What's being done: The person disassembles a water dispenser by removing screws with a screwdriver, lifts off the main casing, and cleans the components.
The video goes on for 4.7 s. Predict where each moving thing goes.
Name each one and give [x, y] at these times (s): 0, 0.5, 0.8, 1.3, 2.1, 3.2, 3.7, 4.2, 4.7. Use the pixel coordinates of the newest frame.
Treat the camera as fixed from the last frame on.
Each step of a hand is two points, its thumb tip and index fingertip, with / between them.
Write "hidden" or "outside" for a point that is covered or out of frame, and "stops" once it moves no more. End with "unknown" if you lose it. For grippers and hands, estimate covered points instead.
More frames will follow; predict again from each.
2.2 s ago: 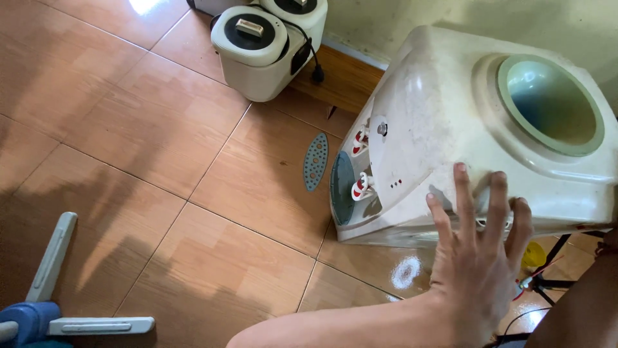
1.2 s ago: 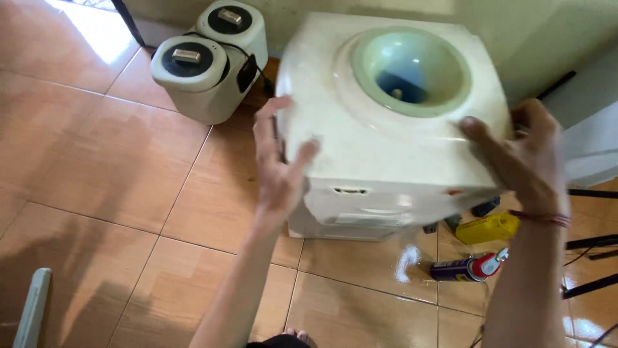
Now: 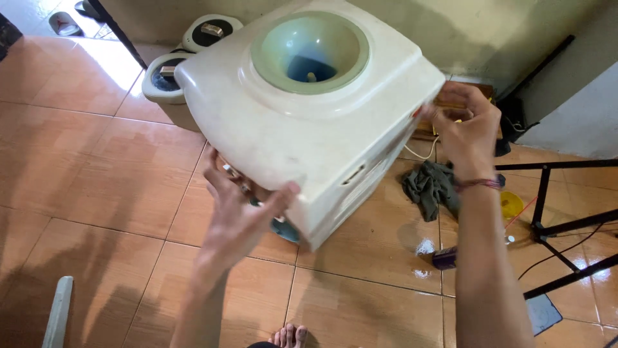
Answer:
white water dispenser: [304, 130] [313, 126] [318, 124] [350, 100] [370, 115] stops
blue perforated oval drip grille: [233, 183] [233, 183] [233, 183] [233, 183] [233, 183] [248, 179] [257, 211] [326, 215] [326, 206]
left hand: [300, 193]/[223, 144] [297, 186]/[303, 124] [311, 185]/[312, 123] [391, 157]/[369, 97] [218, 154]/[196, 117] [242, 228]/[246, 202] [253, 226]/[252, 205] [319, 214]/[323, 204] [314, 216]/[316, 209]
right hand: [422, 110]/[439, 87] [395, 159]/[421, 65] [391, 159]/[419, 67] [382, 177]/[379, 89] [205, 163]/[173, 123] [247, 198]/[258, 180] [271, 227]/[263, 195] [349, 223]/[328, 200] [350, 220]/[335, 217]

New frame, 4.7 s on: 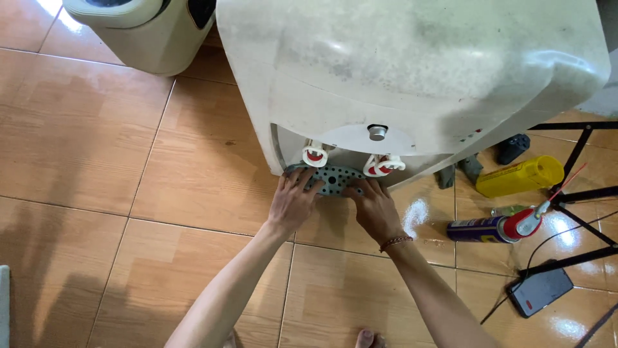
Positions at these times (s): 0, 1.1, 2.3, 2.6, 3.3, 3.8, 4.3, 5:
white water dispenser: [401, 72] [401, 72] [401, 72] [401, 72] [401, 72] [401, 72] [388, 58] [231, 87]
blue perforated oval drip grille: [331, 180] [333, 182] [335, 181] [334, 183] [331, 180] [331, 184] [327, 195] [271, 216]
left hand: [319, 192]/[321, 184] [309, 206]/[321, 176] [305, 215]/[311, 176] [304, 230]/[314, 178] [314, 227]/[334, 185] [288, 162]/[249, 138] [277, 181]/[257, 164] [209, 222]/[192, 221]
right hand: [361, 197]/[344, 193] [348, 206]/[345, 177] [340, 225]/[346, 180] [337, 225]/[347, 181] [339, 228]/[351, 182] [386, 189]/[417, 174] [381, 194]/[394, 187] [322, 198]/[330, 190]

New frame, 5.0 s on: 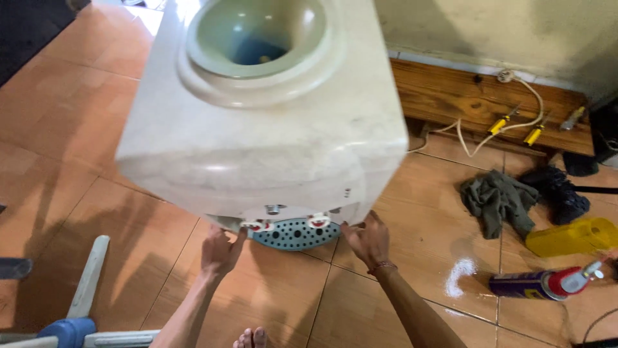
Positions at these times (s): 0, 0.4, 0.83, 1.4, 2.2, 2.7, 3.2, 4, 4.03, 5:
white water dispenser: [270, 126] [242, 118] [230, 113] [296, 118] [269, 167] stops
blue perforated oval drip grille: [295, 234] [290, 229] [295, 225] [303, 217] stops
left hand: [245, 231]/[233, 228] [249, 234]/[228, 227] [244, 232]/[256, 237] [266, 262]/[267, 260] [291, 280]/[294, 257] [303, 284]/[291, 224] [283, 250]/[262, 196] [301, 282]/[305, 228] [302, 289]/[310, 236] [354, 312]/[381, 271]
right hand: [344, 225]/[354, 220] [338, 225]/[349, 205] [343, 213]/[354, 185] [352, 206]/[366, 197] [332, 260]/[339, 217] [314, 263]/[311, 199] [310, 246]/[311, 185] [368, 286]/[361, 252] [373, 290]/[365, 256] [429, 245]/[422, 205]

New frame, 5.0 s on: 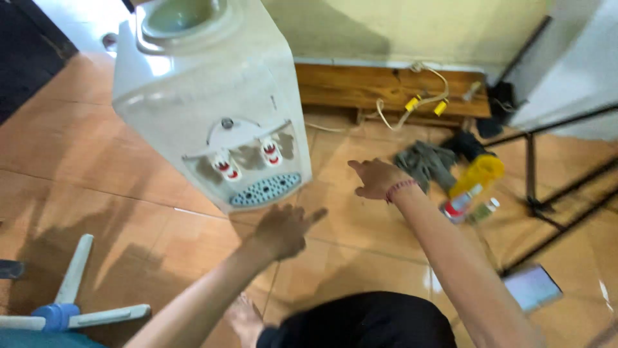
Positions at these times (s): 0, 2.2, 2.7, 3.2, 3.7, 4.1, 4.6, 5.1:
arched beige and blue cover plate: hidden [315, 137] [325, 142] [332, 152] [335, 180] [356, 184] [351, 187] [344, 199]
left hand: [301, 241]/[321, 210] [339, 206]/[338, 198] [331, 199]/[332, 190] [324, 169]/[320, 174] [324, 175]/[312, 148] [333, 168]/[332, 138] [344, 163]/[344, 176] [326, 201]/[328, 188]
right hand: [358, 189]/[353, 164] [334, 152]/[335, 145] [340, 161]/[333, 155] [350, 182]/[349, 174] [353, 212]/[349, 205] [366, 215]/[364, 208] [362, 215]/[359, 211] [371, 221]/[375, 212]

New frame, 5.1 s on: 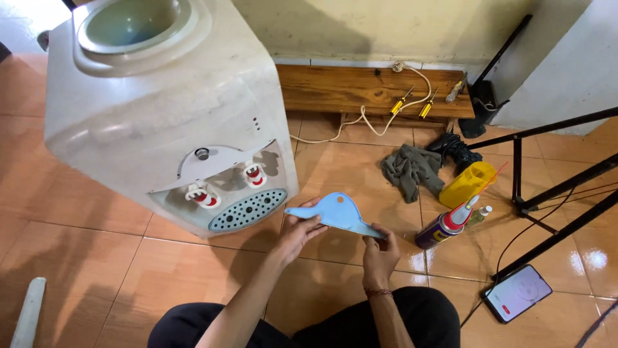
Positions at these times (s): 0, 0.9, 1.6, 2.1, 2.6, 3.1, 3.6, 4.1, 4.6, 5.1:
arched beige and blue cover plate: [337, 214] [338, 225] [346, 223] [333, 215] [322, 220] [315, 226] [298, 232] [265, 227] [227, 177] [223, 159]
left hand: [318, 218]/[319, 201] [323, 247]/[312, 218] [312, 238]/[309, 229] [294, 229]/[293, 225] [292, 229]/[288, 223] [285, 235]/[281, 228] [282, 248]/[280, 247] [257, 240]/[251, 238] [218, 193]/[207, 192] [208, 173]/[197, 182]
right hand: [367, 236]/[371, 227] [339, 242]/[336, 230] [354, 232]/[348, 234] [361, 229]/[361, 224] [347, 233]/[344, 233] [357, 235]/[360, 223] [343, 237]/[347, 227] [296, 222]/[298, 209] [263, 173]/[262, 171] [257, 154]/[261, 157]

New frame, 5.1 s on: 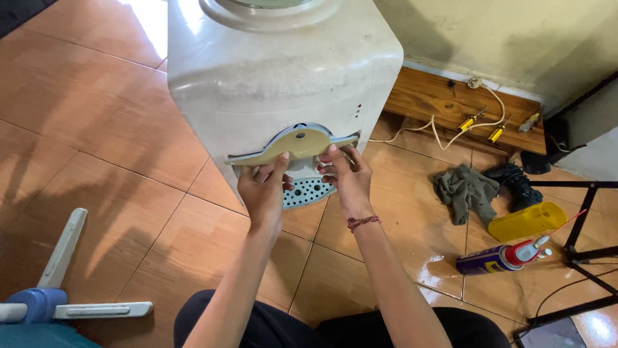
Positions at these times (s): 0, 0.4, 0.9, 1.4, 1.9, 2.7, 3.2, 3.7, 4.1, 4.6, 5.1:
white water dispenser: [285, 87] [288, 84] [303, 87] [383, 116] [393, 122] stops
blue perforated oval drip grille: [300, 192] [300, 194] [309, 200] [350, 225] [364, 231] stops
arched beige and blue cover plate: [297, 144] [294, 147] [307, 154] [358, 175] [366, 176] [374, 181] stops
left hand: [284, 155]/[267, 161] [283, 153]/[254, 155] [295, 161]/[272, 156] [345, 179]/[324, 171] [356, 179]/[332, 183] [374, 179]/[325, 180] [376, 184]/[302, 173] [386, 179]/[365, 176] [382, 179]/[363, 174] [386, 180]/[372, 170] [380, 169]/[366, 166]
right hand: [332, 146]/[332, 149] [313, 158]/[328, 141] [321, 165]/[332, 159] [381, 195]/[384, 191] [409, 198]/[402, 192] [418, 200]/[412, 198] [426, 196]/[418, 191] [427, 197]/[415, 197] [426, 197]/[418, 192] [429, 193]/[417, 190] [430, 194]/[423, 185]

